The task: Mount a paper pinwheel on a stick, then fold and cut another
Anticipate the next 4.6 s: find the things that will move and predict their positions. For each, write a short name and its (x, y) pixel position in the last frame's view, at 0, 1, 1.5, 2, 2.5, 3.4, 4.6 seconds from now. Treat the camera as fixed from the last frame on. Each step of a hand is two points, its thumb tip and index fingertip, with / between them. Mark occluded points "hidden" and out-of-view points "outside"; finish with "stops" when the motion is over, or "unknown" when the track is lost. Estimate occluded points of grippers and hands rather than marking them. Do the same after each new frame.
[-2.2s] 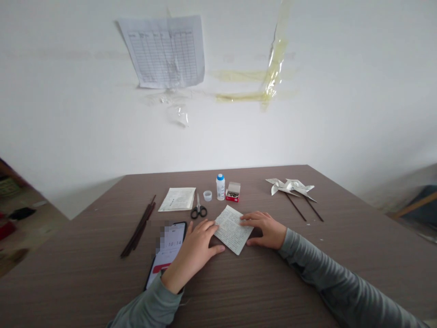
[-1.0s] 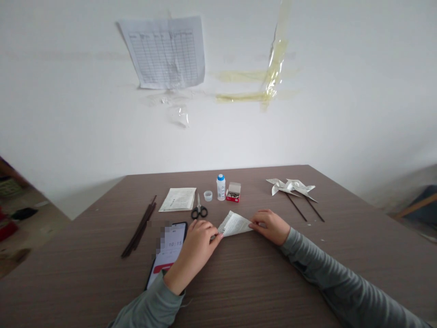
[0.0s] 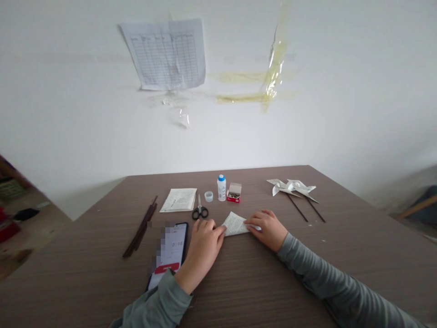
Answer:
left hand: (218, 233)/(226, 231) (218, 229)/(226, 228) (220, 228)/(224, 231) (224, 229)/(233, 229) (228, 230)/(235, 228) (228, 231)/(234, 227) (231, 232)/(236, 229)
right hand: (250, 225)/(241, 226) (249, 225)/(241, 225) (249, 225)/(241, 224) (249, 226)/(242, 225) (245, 228)/(243, 225) (254, 230)/(253, 216) (244, 231)/(241, 223)

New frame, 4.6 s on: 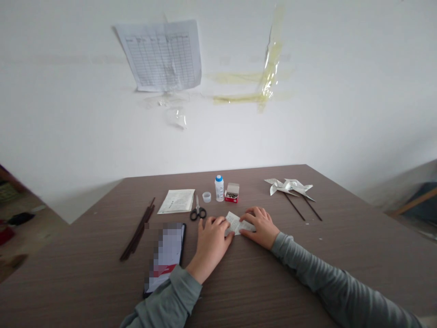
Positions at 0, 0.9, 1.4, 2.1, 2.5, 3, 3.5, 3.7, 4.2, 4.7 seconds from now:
left hand: (228, 232)/(232, 229) (216, 234)/(227, 226) (209, 235)/(222, 227) (212, 230)/(223, 222) (224, 233)/(228, 227) (224, 235)/(228, 226) (214, 236)/(222, 224) (212, 236)/(220, 226) (211, 234)/(222, 230) (226, 234)/(228, 227)
right hand: (241, 231)/(238, 223) (239, 233)/(236, 220) (240, 233)/(237, 219) (240, 233)/(236, 220) (239, 234)/(233, 222) (238, 235)/(234, 221) (258, 230)/(250, 217) (262, 230)/(254, 218) (256, 227)/(243, 228) (238, 235)/(237, 235)

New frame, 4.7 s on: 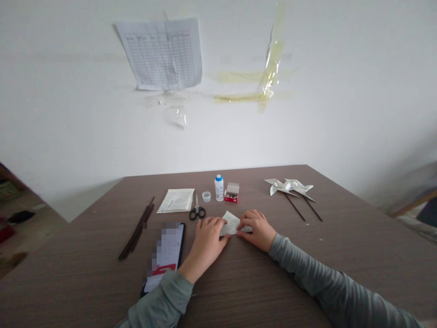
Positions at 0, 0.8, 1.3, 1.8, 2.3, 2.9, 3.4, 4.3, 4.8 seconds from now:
left hand: (224, 234)/(227, 227) (216, 233)/(224, 221) (212, 232)/(224, 224) (211, 232)/(223, 224) (210, 233)/(222, 226) (224, 233)/(227, 230) (227, 236)/(228, 229) (209, 239)/(222, 228) (211, 238)/(221, 225)
right hand: (236, 235)/(236, 235) (240, 233)/(234, 222) (246, 234)/(239, 221) (265, 231)/(250, 218) (263, 229)/(247, 220) (237, 233)/(233, 227) (238, 235)/(235, 225) (261, 230)/(251, 222) (257, 225)/(249, 225)

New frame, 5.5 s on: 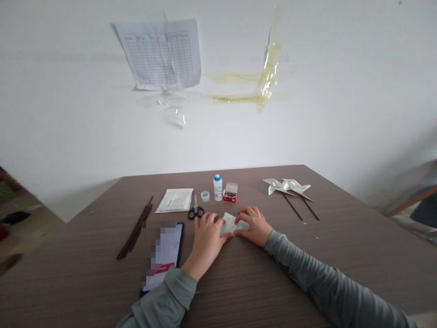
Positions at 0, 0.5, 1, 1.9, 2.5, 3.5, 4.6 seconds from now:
left hand: (227, 233)/(225, 225) (223, 236)/(224, 224) (210, 239)/(215, 227) (201, 231)/(212, 224) (209, 231)/(217, 227) (210, 230)/(217, 228) (211, 233)/(222, 226)
right hand: (233, 234)/(232, 227) (237, 234)/(234, 224) (251, 230)/(243, 221) (255, 227)/(244, 216) (247, 223)/(240, 218) stops

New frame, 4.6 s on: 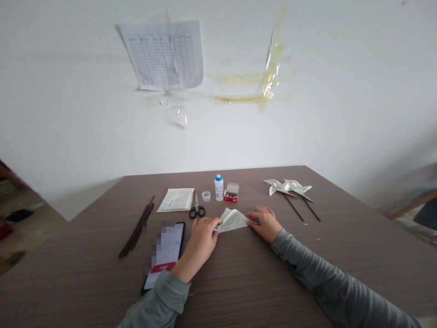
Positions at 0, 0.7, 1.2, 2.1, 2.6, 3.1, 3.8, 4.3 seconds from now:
square sheet of printed paper: (232, 220) (235, 232) (234, 232) (233, 231) (234, 230) (233, 229) stops
left hand: (212, 232)/(223, 226) (222, 232)/(224, 239) (223, 238)/(228, 228) (226, 237)/(220, 221) (224, 233)/(224, 221) (233, 240)/(235, 225) (226, 240)/(222, 220) (216, 232)/(219, 217)
right hand: (249, 222)/(241, 219) (245, 223)/(247, 233) (241, 231)/(233, 225) (243, 232)/(232, 218) (245, 229)/(235, 213) (238, 238)/(226, 224) (246, 233)/(237, 217) (248, 227)/(242, 224)

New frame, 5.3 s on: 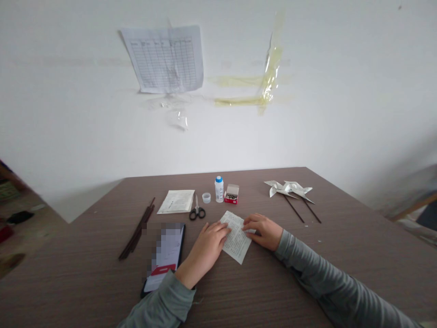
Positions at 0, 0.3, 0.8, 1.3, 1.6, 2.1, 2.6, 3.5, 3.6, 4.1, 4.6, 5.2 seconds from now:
square sheet of printed paper: (236, 237) (236, 236) (236, 236) (235, 229) (235, 226) stops
left hand: (221, 237)/(234, 232) (232, 254)/(235, 232) (233, 261)/(235, 234) (230, 239)/(235, 236) (227, 232)/(233, 234) (221, 231)/(227, 232) (219, 231)/(230, 225) (222, 231)/(229, 232) (222, 232)/(229, 232) (221, 231)/(228, 234) (224, 230)/(228, 235) (228, 230)/(233, 229)
right hand: (245, 234)/(239, 234) (244, 239)/(241, 233) (243, 253)/(238, 233) (244, 253)/(238, 235) (243, 236)/(243, 236) (245, 224)/(248, 231) (244, 224)/(243, 226) (245, 225)/(240, 225) stops

